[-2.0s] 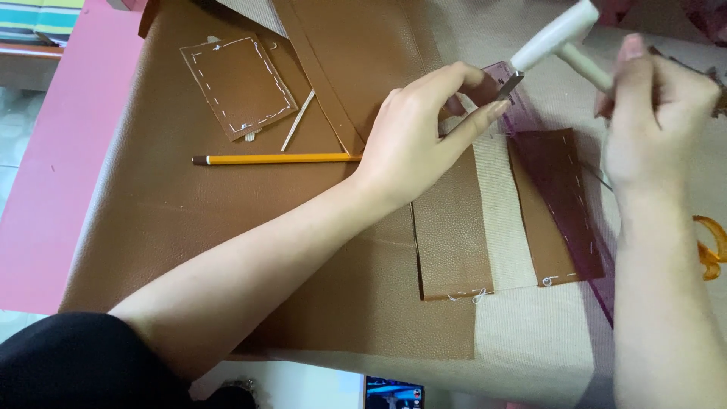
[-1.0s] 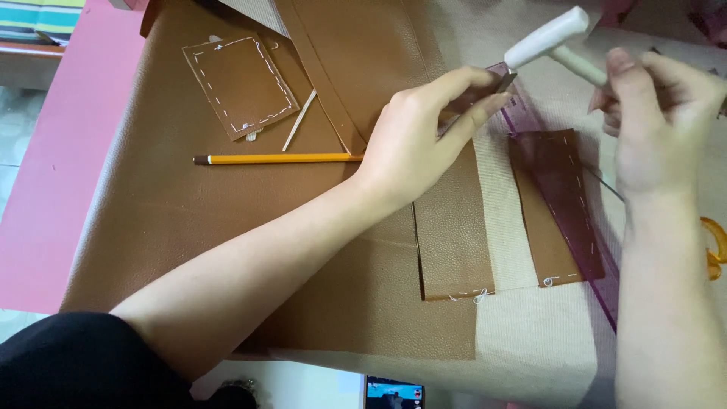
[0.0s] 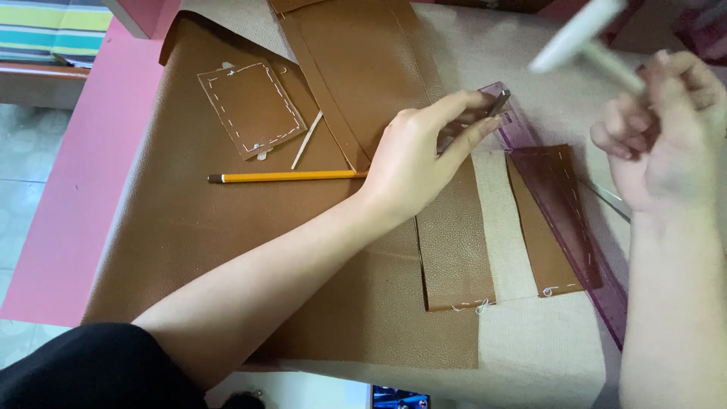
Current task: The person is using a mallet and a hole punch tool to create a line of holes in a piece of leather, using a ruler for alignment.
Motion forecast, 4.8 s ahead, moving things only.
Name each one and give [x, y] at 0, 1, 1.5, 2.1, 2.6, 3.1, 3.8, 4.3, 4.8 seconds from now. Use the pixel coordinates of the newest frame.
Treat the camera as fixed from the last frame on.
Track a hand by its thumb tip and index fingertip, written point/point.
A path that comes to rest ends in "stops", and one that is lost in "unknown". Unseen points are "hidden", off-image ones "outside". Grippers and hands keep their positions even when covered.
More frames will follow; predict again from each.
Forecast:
small white mallet: [608, 61] [576, 80] [561, 50] [580, 87] [609, 53] [610, 63] [694, 35] [601, 62] [613, 79]
right hand: [658, 57]/[656, 87] [650, 58]/[648, 87] [678, 50]/[656, 44] [687, 48]/[678, 49] [713, 63]/[693, 57] [722, 70]/[713, 68] [716, 82]/[702, 68] [709, 67]/[707, 74] [706, 71]/[696, 74]

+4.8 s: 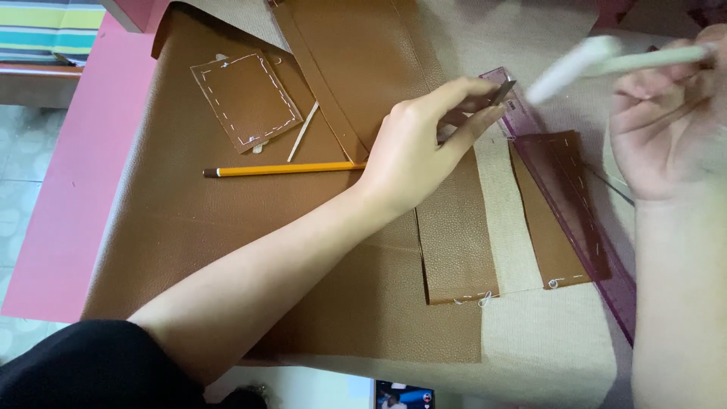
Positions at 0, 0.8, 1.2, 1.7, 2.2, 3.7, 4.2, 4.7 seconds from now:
small white mallet: [622, 64] [576, 56] [561, 44] [581, 42] [573, 59] [590, 36] [586, 42] [568, 63]
left hand: [496, 114]/[497, 94] [491, 116]/[492, 101] [496, 113]/[491, 103] [495, 105]/[492, 99] [494, 116]/[500, 99] [504, 116]/[498, 107] stops
right hand: [722, 52]/[712, 55] [671, 38]/[694, 77] [646, 35]/[619, 26] [692, 11]/[673, 42] [678, 25]/[682, 53] [661, 39]/[693, 56] [659, 44]/[694, 61] [652, 46]/[694, 60]

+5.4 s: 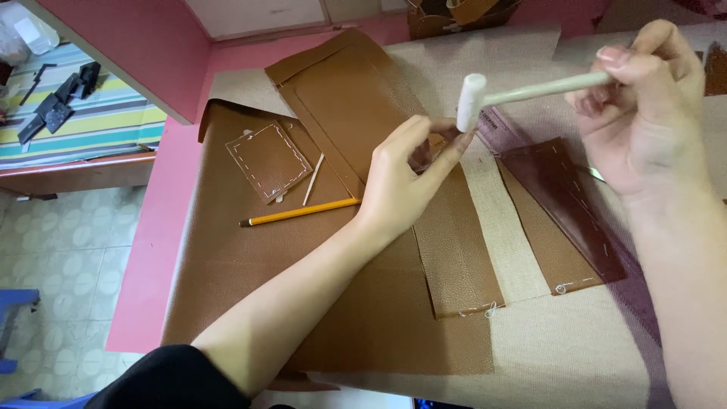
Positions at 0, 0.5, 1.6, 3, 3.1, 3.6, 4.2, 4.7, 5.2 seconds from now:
small white mallet: [528, 92] [528, 82] [557, 65] [533, 79] [536, 69] [543, 131] [526, 128] [570, 61] [546, 81]
metal hole punch: [461, 128] [461, 127] [462, 129] [461, 131] [460, 130] [448, 134] [451, 135] [461, 133] [461, 136]
left hand: [464, 144]/[463, 136] [466, 141]/[464, 138] [466, 143]/[467, 139] [465, 143]/[463, 142] [464, 144]/[466, 135] [453, 135]/[453, 126] [451, 140]/[447, 131] [467, 145]/[461, 138] [466, 147]/[460, 143]
right hand: [601, 56]/[643, 66] [605, 54]/[644, 57] [641, 31]/[658, 55] [606, 48]/[642, 55] [618, 29]/[641, 54] [616, 29]/[588, 66] [545, 64]/[527, 101] [619, 37]/[604, 46] [585, 62]/[587, 68]

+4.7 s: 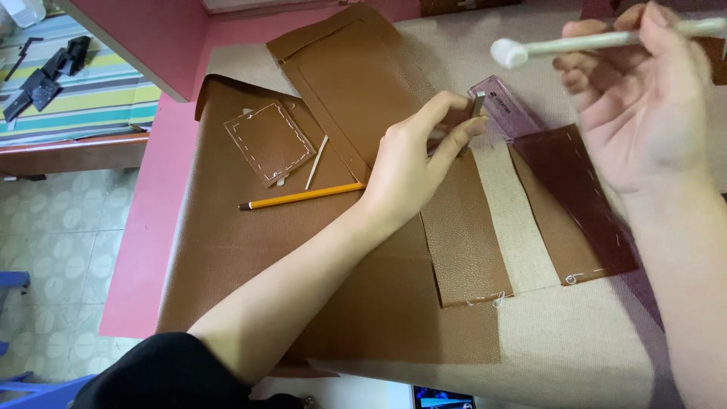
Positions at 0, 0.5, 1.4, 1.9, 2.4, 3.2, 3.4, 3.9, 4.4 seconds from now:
small white mallet: [591, 42] [564, 63] [566, 84] [568, 89] stops
metal hole punch: [474, 116] [474, 119] [470, 126] [468, 132] stops
left hand: [479, 129]/[473, 122] [478, 131]/[472, 127] [480, 128]/[472, 128] [493, 136]/[482, 58] [503, 136]/[497, 62] [492, 131]/[497, 71] [492, 130]/[494, 69] [490, 126]/[488, 64] [500, 138]/[446, 33]
right hand: [646, 16]/[628, 26] [607, 44]/[610, 49] [623, 31]/[596, 77] [609, 34]/[596, 78] [608, 31]/[609, 74] [600, 32]/[598, 76] [598, 31]/[596, 75] [595, 39]/[607, 79] [600, 36]/[603, 78]

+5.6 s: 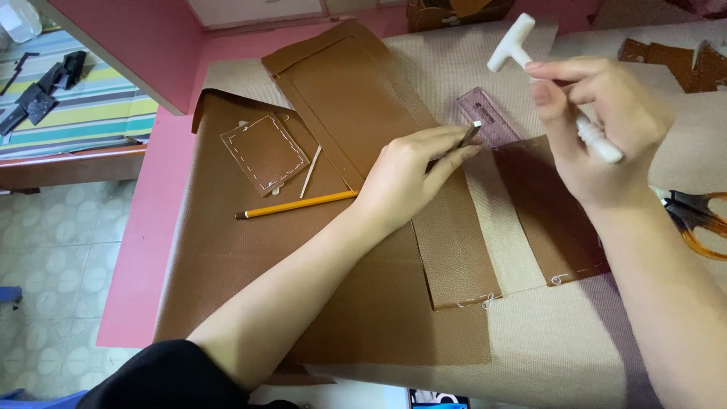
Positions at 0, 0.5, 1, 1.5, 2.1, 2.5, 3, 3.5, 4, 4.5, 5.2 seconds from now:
small white mallet: [552, 89] [563, 90] [550, 79] [567, 67] [517, 130] [550, 109] [530, 73] [551, 52] [569, 47] [535, 73] [564, 54]
metal hole punch: [468, 136] [464, 132] [465, 130] [464, 130] [466, 131] [464, 130] [465, 131] [464, 129] [464, 128] [462, 128] [454, 122]
left hand: [472, 153]/[479, 141] [472, 153]/[464, 159] [470, 153]/[459, 160] [467, 153]/[465, 153] [468, 153]/[470, 156] [469, 151]/[470, 150] [471, 152]/[452, 164] [470, 150]/[464, 152] [470, 150]/[465, 152] [468, 148]/[460, 155] [463, 136]/[460, 142]
right hand: [543, 79]/[566, 119] [623, 27]/[592, 85] [568, 72]/[579, 73] [620, 22]/[598, 53] [550, 60]/[518, 99] [617, 18]/[606, 55] [615, 29]/[647, 68] [625, 41]/[648, 46] [653, 31]/[662, 43] [644, 14]/[642, 46] [662, 18]/[662, 36]

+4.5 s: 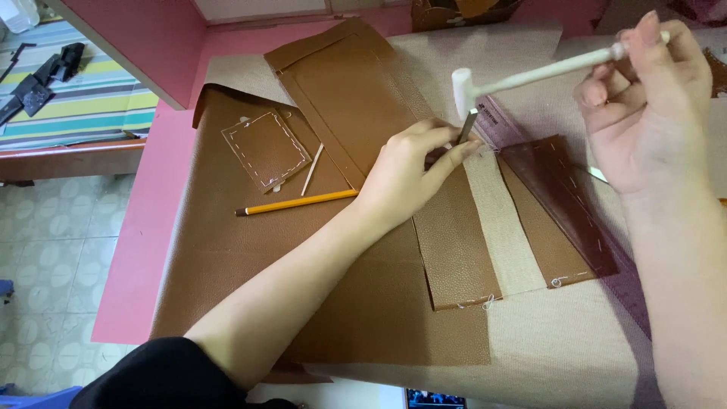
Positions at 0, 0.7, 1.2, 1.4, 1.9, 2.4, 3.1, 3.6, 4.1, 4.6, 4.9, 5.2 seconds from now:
small white mallet: [540, 74] [569, 56] [560, 69] [550, 66] [554, 53] [539, 70] [537, 87] [563, 56] [561, 50] [544, 68] [538, 65] [535, 68]
left hand: [471, 148]/[463, 154] [466, 135]/[463, 142] [467, 140]/[475, 128] [465, 138]/[476, 120] [469, 142]/[463, 144] [471, 144]/[463, 151] [469, 144]/[471, 137] [467, 144]/[471, 139] [468, 145]/[461, 152] [468, 145]/[464, 147] [469, 145]/[464, 151] [470, 145]/[462, 153]
right hand: [650, 18]/[646, 49] [667, 22]/[666, 39] [647, 28]/[653, 43] [649, 25]/[656, 39] [649, 26]/[649, 41] [626, 36]/[650, 63] [620, 41]/[641, 63] [650, 30]/[664, 40] [661, 23]/[670, 41] [631, 33]/[656, 61] [633, 20]/[649, 58] [636, 18]/[649, 62]

